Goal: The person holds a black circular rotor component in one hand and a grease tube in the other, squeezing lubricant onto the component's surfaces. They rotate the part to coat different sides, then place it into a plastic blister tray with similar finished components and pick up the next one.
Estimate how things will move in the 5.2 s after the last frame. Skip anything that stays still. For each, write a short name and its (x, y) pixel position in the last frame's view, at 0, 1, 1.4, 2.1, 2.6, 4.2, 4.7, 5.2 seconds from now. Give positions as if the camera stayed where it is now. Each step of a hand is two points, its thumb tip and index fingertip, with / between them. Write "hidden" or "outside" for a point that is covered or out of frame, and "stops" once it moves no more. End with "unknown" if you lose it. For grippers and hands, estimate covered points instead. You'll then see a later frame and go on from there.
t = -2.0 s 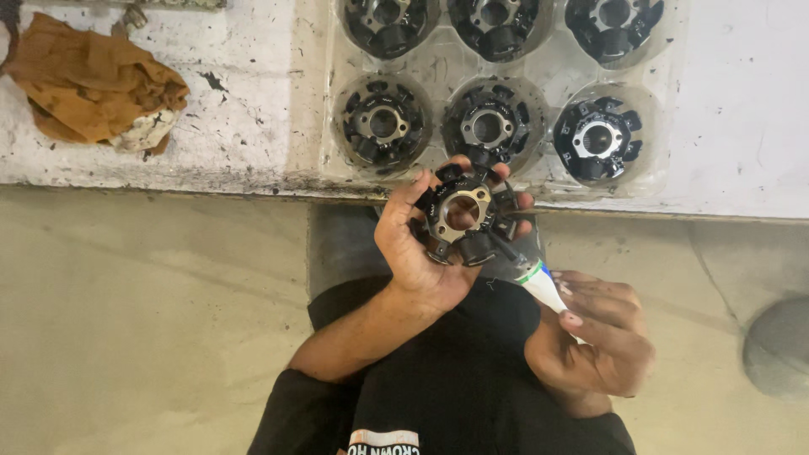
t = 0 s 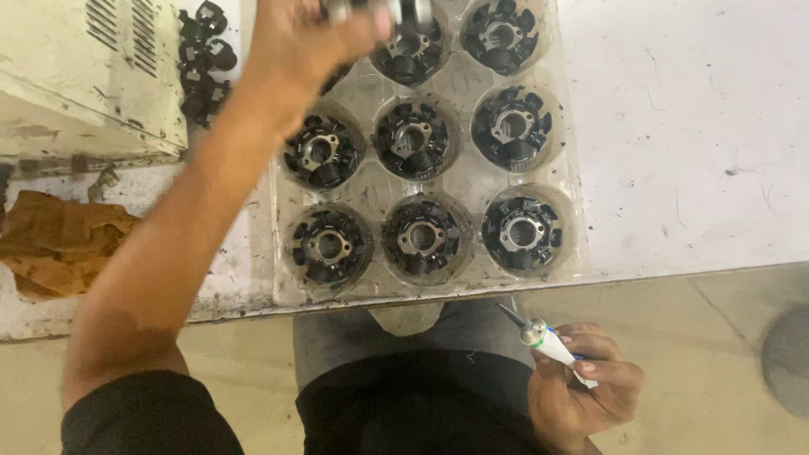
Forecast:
white grease tube: (551, 345) (470, 399) (472, 396) (485, 386) (489, 385) (538, 316) (554, 319) (602, 312)
black circular rotor: (377, 10) (365, 378) (381, 370) (371, 350) (395, 340) hidden hidden hidden
left hand: (388, 59)/outside (348, 405)/(388, 350) (348, 374)/(395, 331) (315, 343)/(358, 315) (347, 322)/(390, 291) unknown
right hand: (542, 348)/(586, 364) (485, 397)/(499, 425) (495, 398)/(501, 424) (502, 390)/(521, 416) (508, 386)/(528, 417) (531, 320)/(565, 340) (550, 316)/(578, 336) (594, 312)/(618, 320)

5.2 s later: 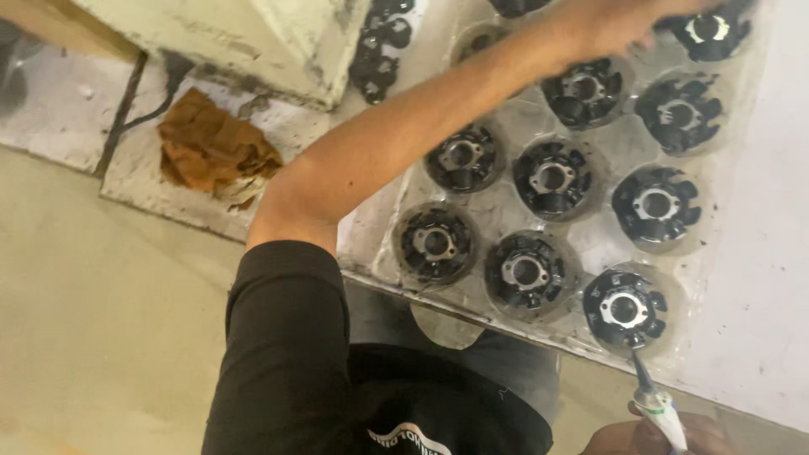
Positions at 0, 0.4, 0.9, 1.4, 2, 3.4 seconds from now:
white grease tube: (662, 417) (644, 388) (585, 428) (540, 449) (533, 448) (545, 432)
black circular rotor: hidden (552, 263) (493, 370) (473, 403) (486, 388) (484, 349)
left hand: (694, 54)/outside (514, 294)/(556, 204) (498, 384)/(524, 366) (462, 415)/(503, 381) (470, 397)/(505, 372) (448, 310)/(496, 297)
right hand: (655, 413)/(676, 432) (627, 371)/(654, 398) (582, 404)/(608, 445) (553, 444)/outside (550, 451)/outside (554, 449)/outside

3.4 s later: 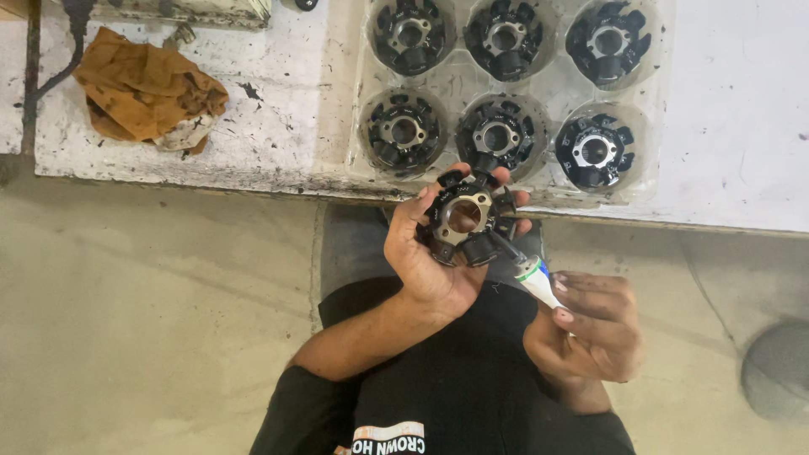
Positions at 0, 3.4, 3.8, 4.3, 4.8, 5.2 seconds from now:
white grease tube: (537, 282) (526, 214) (539, 200) (507, 283) (507, 301) (514, 303)
black circular rotor: hidden hidden (453, 55) (437, 221) (448, 240) (454, 231)
left hand: (422, 189)/(466, 166) outside (422, 69)/outside (407, 229)/(438, 195) (444, 252)/(469, 214) (438, 238)/(468, 207)
right hand: (548, 294)/(570, 310) (522, 227)/(538, 238) (541, 207)/(555, 224) (512, 283)/(551, 304) (518, 304)/(532, 327) (531, 305)/(542, 329)

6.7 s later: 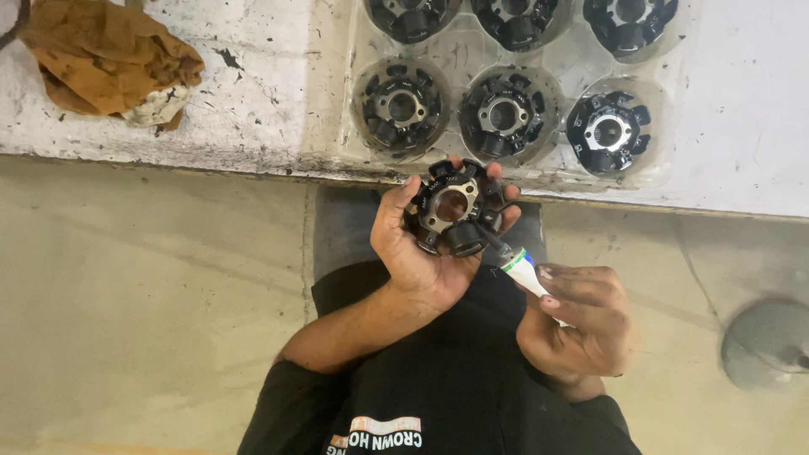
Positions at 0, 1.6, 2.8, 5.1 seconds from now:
white grease tube: (523, 272) (528, 179) (177, 112) (181, 117)
clear plastic blister tray of rotors: (508, 70) (508, 70) (508, 70) outside
right hand: (534, 275)/(562, 300) (517, 201)/(530, 211) (571, 101)/(604, 96) unknown

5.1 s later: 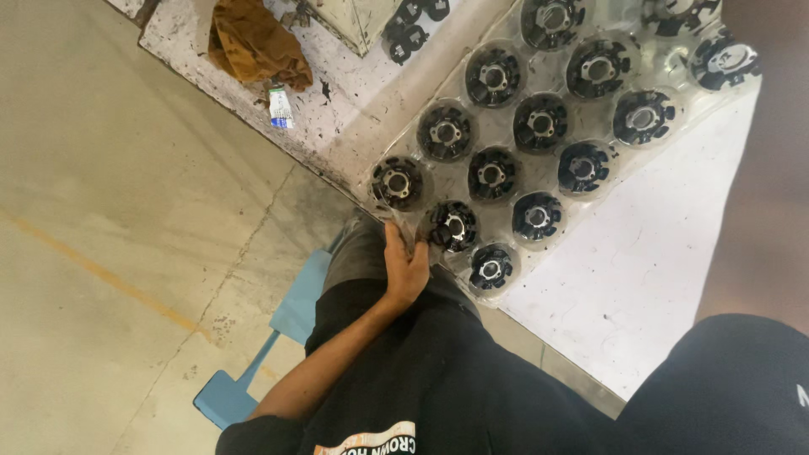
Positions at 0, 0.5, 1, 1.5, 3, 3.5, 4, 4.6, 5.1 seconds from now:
clear plastic blister tray of rotors: (541, 124) (557, 132) (565, 170) (559, 198) (378, 236) (215, 231) outside outside outside
left hand: (421, 236)/(409, 216) (403, 203)/(398, 181) (401, 160)/(397, 153) (397, 171)/(398, 162) (164, 242)/(154, 225) (42, 310)/(8, 297) outside outside outside

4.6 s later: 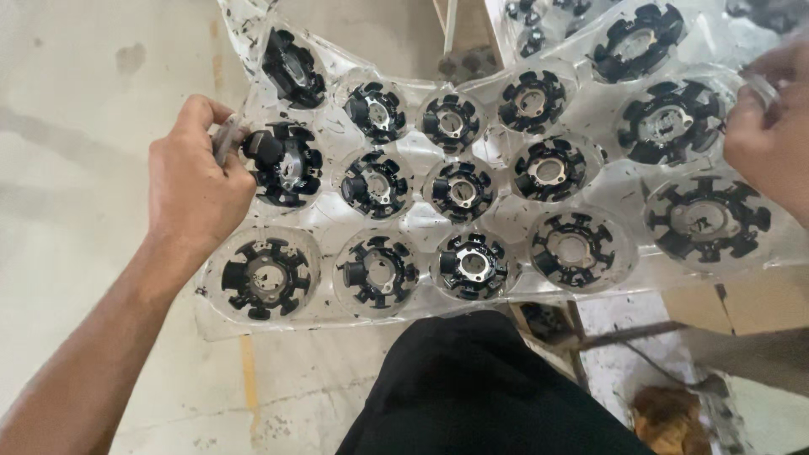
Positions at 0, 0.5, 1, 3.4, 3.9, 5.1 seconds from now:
clear plastic blister tray of rotors: (463, 190) (461, 9) outside outside outside outside
left hand: (223, 152)/(226, 128) outside outside outside outside outside
right hand: (743, 93)/(756, 76) outside outside unknown

